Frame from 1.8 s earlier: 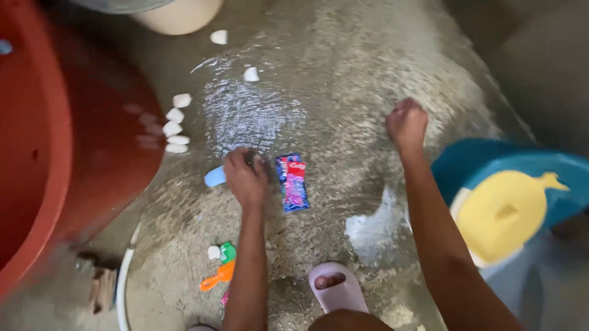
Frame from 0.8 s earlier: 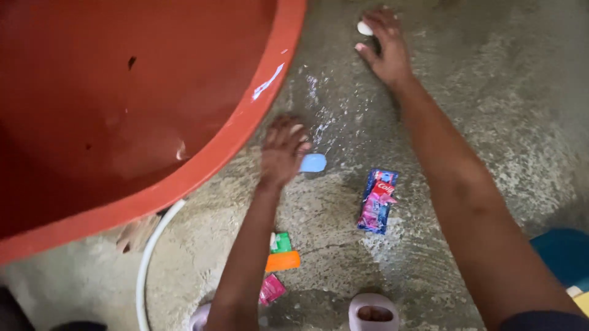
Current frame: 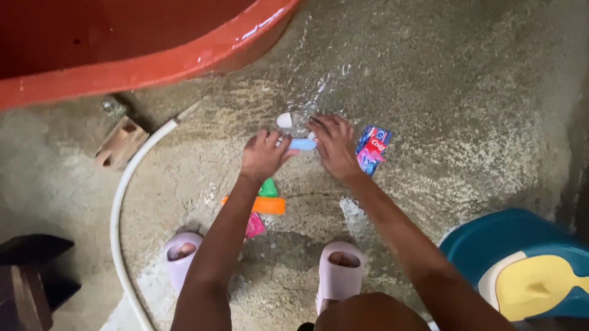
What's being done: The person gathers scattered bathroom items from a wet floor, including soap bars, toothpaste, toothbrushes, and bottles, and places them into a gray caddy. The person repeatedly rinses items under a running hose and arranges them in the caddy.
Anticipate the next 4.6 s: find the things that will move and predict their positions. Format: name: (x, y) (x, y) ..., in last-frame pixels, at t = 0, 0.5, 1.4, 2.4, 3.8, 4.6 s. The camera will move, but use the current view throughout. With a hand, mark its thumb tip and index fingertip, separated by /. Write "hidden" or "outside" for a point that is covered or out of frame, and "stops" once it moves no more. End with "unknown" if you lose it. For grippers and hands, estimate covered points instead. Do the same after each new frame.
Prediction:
blue soap bar: (303, 144) (303, 144) (303, 144) (303, 144) (303, 144) (291, 159)
green sachet: (268, 188) (268, 188) (275, 178) (338, 197) hidden hidden
pink sachet: (254, 225) (254, 225) (254, 225) (316, 183) (364, 176) (364, 176)
bunch of white soap pieces: (270, 112) (269, 140) (242, 161) (242, 161) (253, 168) (246, 178)
left hand: (296, 153)/(288, 137) (273, 139)/(268, 131) (238, 203)/(226, 188) (315, 177)/(316, 171) (279, 184)/(267, 162) (279, 160)/(272, 164)
right hand: (316, 140)/(310, 124) (290, 172)/(287, 165) (283, 176)/(279, 162) (338, 190)/(338, 183) (327, 153)/(324, 147) (306, 166)/(289, 144)

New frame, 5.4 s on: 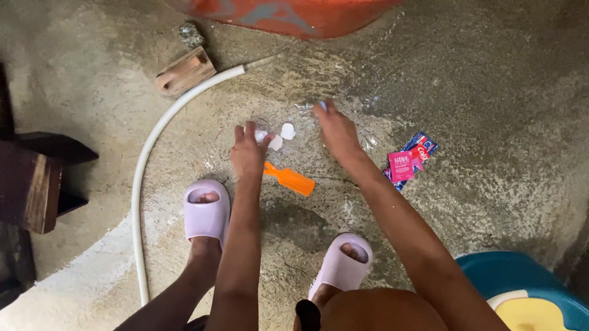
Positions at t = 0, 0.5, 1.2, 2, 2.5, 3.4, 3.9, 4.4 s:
blue soap bar: (323, 107) (327, 117) (309, 128) (287, 118) (287, 122) (308, 135) (321, 130) (302, 295)
bunch of white soap pieces: (264, 138) (273, 140) (274, 136) (260, 137) (279, 120) (282, 139) (300, 135) (270, 136)
left hand: (272, 136)/(253, 125) (285, 143)/(262, 126) (284, 146)/(269, 125) (268, 133)/(264, 125) (276, 125)/(278, 108) (283, 127)/(284, 123) (293, 117)/(306, 117) (257, 116)/(270, 116)
right hand: (332, 125)/(317, 109) (319, 137)/(320, 120) (310, 136)/(309, 128) (296, 138)/(280, 126) (290, 145)/(281, 129) (297, 142)/(298, 129) (306, 135)/(305, 130) (297, 189)/(300, 165)

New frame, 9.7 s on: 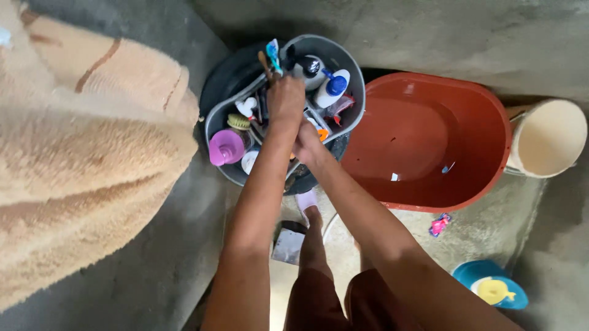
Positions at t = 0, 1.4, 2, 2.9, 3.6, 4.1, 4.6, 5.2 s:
orange comb: (318, 134) (471, 319) (419, 280) (433, 283) stops
green sachet: hidden (466, 289) (415, 260) (426, 259) stops
bunch of white soap pieces: hidden (473, 307) (417, 272) (412, 263) (412, 263) (412, 263) (412, 263) hidden
gray toiletry caddy: (285, 110) (459, 296) (412, 265) (433, 270) stops
white hose: (329, 223) (329, 223) (324, 267) outside outside outside outside (403, 328)
left hand: (293, 84)/(293, 86) (375, 245)/(375, 235) (347, 215)/(346, 210) (424, 290)/(428, 282) (428, 281)/(426, 281) (415, 289)/(413, 280) (420, 301)/(423, 292) (417, 297)/(421, 288)
right hand: (292, 111)/(282, 109) (461, 302)/(450, 299) (411, 270)/(406, 266) (402, 271)/(400, 271) (458, 324)/(451, 328) (430, 305)/(429, 312) (393, 261)/(390, 259) (409, 258)/(404, 255)

